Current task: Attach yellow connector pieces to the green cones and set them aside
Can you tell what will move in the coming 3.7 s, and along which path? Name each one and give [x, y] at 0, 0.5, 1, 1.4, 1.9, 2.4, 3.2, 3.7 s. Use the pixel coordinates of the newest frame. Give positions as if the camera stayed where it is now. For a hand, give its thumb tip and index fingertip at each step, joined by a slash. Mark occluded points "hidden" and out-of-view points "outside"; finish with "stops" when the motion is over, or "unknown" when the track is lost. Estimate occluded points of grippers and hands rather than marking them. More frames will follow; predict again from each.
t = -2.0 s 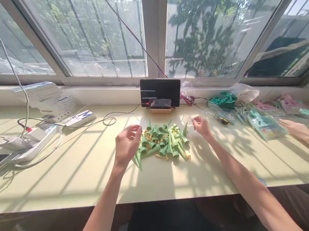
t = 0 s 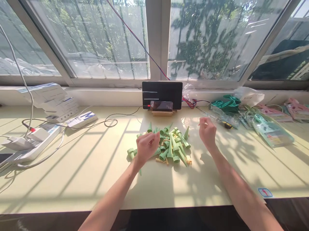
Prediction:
left hand: [159, 135]/[154, 146] [179, 160]/[171, 168] [178, 159]/[169, 168] [177, 157]/[169, 166] [177, 158]/[168, 166] [176, 159]/[168, 166] [177, 158]/[173, 163] [177, 157]/[177, 159]
right hand: [201, 118]/[199, 120] [191, 129]/[191, 132] [191, 130]/[190, 133] [190, 131]/[189, 133] [190, 131]/[189, 134] [190, 132]/[189, 134] [192, 129]/[190, 132] [185, 132]/[186, 131]

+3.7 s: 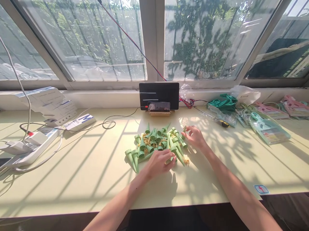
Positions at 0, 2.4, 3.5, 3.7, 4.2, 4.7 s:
green cone: [184, 131] [151, 129] [154, 130] [155, 130] [154, 128] [150, 128]
left hand: [174, 158]/[174, 160] [151, 134]/[153, 132] [153, 133]/[156, 135] [153, 133]/[157, 134] [154, 134]/[155, 133] [156, 136]/[153, 132]

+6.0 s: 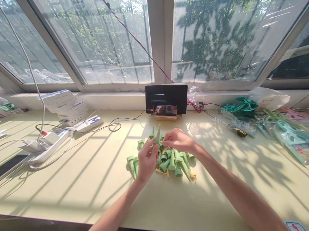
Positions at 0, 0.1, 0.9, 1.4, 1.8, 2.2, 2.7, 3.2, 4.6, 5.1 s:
green cone: [157, 137] [158, 137] [157, 141] [158, 142] [157, 143] [157, 143] [158, 143] [158, 141] [155, 141] [155, 141]
yellow connector piece: [162, 143] [162, 143] hidden hidden hidden hidden hidden hidden [157, 147] [156, 148]
right hand: [163, 144]/[166, 147] [162, 144]/[166, 148] [159, 146]/[165, 153] [159, 145]/[166, 152] [157, 146]/[165, 153] [157, 146]/[165, 153] [158, 149]/[164, 154] [160, 148]/[164, 152] [158, 147]/[164, 153] [156, 147]/[161, 152]

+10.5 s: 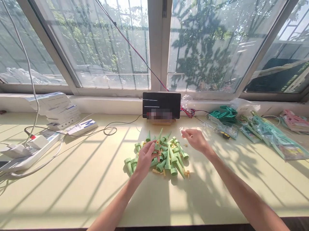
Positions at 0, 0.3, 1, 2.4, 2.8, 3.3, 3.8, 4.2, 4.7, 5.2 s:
green cone: [158, 141] [160, 127] [176, 140] [176, 141] [177, 140] [171, 134] [167, 133] [164, 135] [168, 140] [168, 143]
yellow connector piece: [160, 153] [166, 139] [179, 146] [178, 147] [179, 147] [172, 141] [169, 140] hidden hidden hidden
left hand: [156, 143]/[159, 141] [163, 133]/[164, 130] [178, 146]/[177, 138] [177, 148]/[178, 139] [177, 148]/[178, 139] [171, 140]/[172, 135] [168, 138]/[168, 134] [165, 137]/[163, 134] [172, 144]/[169, 141] [172, 145]/[170, 147]
right hand: [182, 132]/[183, 140] [193, 138]/[192, 140] [181, 146]/[179, 146] [180, 147]/[178, 149] [181, 146]/[178, 149] [187, 142]/[183, 143] [192, 139]/[190, 139] [186, 145]/[183, 145] [190, 144]/[187, 142] [188, 145]/[186, 145]

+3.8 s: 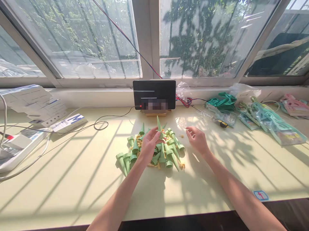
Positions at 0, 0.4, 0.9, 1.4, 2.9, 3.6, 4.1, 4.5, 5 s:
green cone: [159, 126] [156, 128] [161, 134] [161, 136] [162, 137] [162, 134] [166, 132] stops
left hand: [160, 132]/[161, 127] [157, 130]/[156, 126] [165, 137]/[162, 134] [166, 138]/[163, 140] [166, 139]/[162, 140] [163, 138]/[162, 136] [165, 138]/[164, 134] [167, 138]/[166, 133] [168, 139]/[167, 135]
right hand: [187, 131]/[185, 130] [180, 138]/[178, 137] [185, 136]/[182, 134] [183, 136]/[181, 137] [176, 140]/[173, 140] stops

